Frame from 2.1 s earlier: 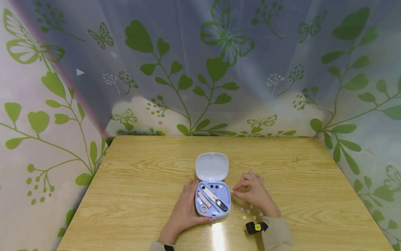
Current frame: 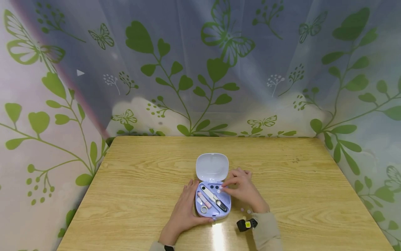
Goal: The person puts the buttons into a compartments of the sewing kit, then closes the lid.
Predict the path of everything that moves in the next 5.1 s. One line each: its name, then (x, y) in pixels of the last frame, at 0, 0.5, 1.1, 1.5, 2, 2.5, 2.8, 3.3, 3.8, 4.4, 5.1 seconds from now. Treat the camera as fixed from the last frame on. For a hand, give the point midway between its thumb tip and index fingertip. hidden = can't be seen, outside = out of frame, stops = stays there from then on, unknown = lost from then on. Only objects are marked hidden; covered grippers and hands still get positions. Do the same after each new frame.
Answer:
small pale pink button: hidden (245, 201) (245, 201) (245, 201) (245, 201) (245, 201) (245, 201) (245, 201) (244, 199) (240, 192) (227, 188)
right hand: (221, 186) (232, 184) (243, 188) (244, 192) (244, 196) (242, 197) (243, 197) (243, 197) (243, 196) (239, 189) (226, 186)

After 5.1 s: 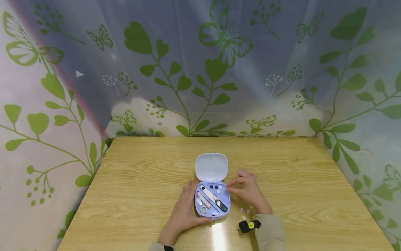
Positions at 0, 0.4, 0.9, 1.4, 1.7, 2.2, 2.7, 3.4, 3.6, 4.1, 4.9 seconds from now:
right hand: (225, 186) (221, 188) (220, 188) (221, 188) (222, 186) (228, 184) (241, 183) (254, 194) (253, 197) stops

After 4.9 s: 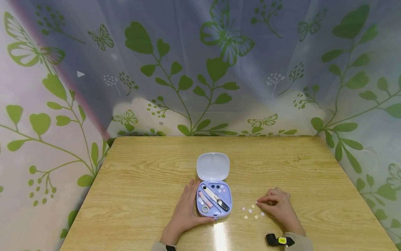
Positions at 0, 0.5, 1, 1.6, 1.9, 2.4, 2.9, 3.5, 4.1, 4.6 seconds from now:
small light pink button: (257, 202) (255, 201) (254, 197) (247, 189) (239, 185) (226, 183) (219, 187) (221, 191) stops
right hand: (254, 199) (254, 198) (253, 194) (246, 187) (239, 183) (227, 182) (219, 184) (221, 187) stops

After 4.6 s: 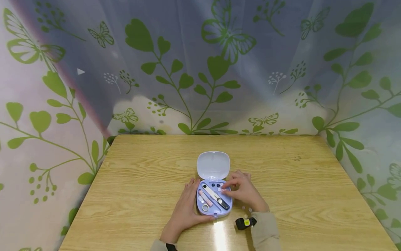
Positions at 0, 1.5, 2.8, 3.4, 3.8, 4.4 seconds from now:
small pink button: (243, 207) (243, 207) (243, 206) (243, 206) (242, 204) (236, 194)
right hand: (221, 187) (229, 183) (240, 202) (241, 202) (240, 200) (235, 192)

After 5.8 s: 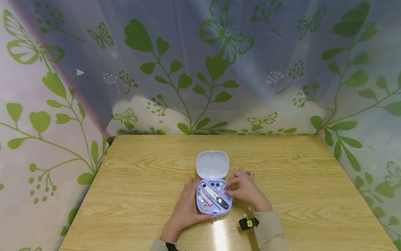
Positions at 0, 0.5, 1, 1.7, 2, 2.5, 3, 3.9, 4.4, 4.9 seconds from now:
small pale yellow button: hidden (252, 204) (252, 204) (252, 204) (252, 204) (252, 203) (252, 203) (250, 200) (249, 193) (240, 188)
right hand: (224, 189) (229, 184) (245, 184) (251, 195) (251, 198) (250, 200) (250, 199) (250, 196) (248, 190) (239, 186)

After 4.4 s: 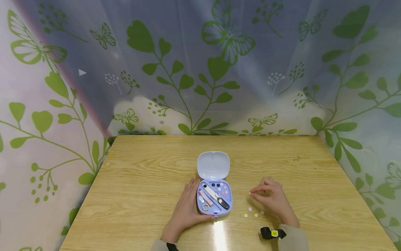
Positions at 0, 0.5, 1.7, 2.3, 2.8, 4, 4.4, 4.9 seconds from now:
small pale yellow button: (249, 193) (241, 189) (225, 195) stops
right hand: (249, 190) (240, 187) (225, 194) (224, 194) (229, 189) (248, 202) stops

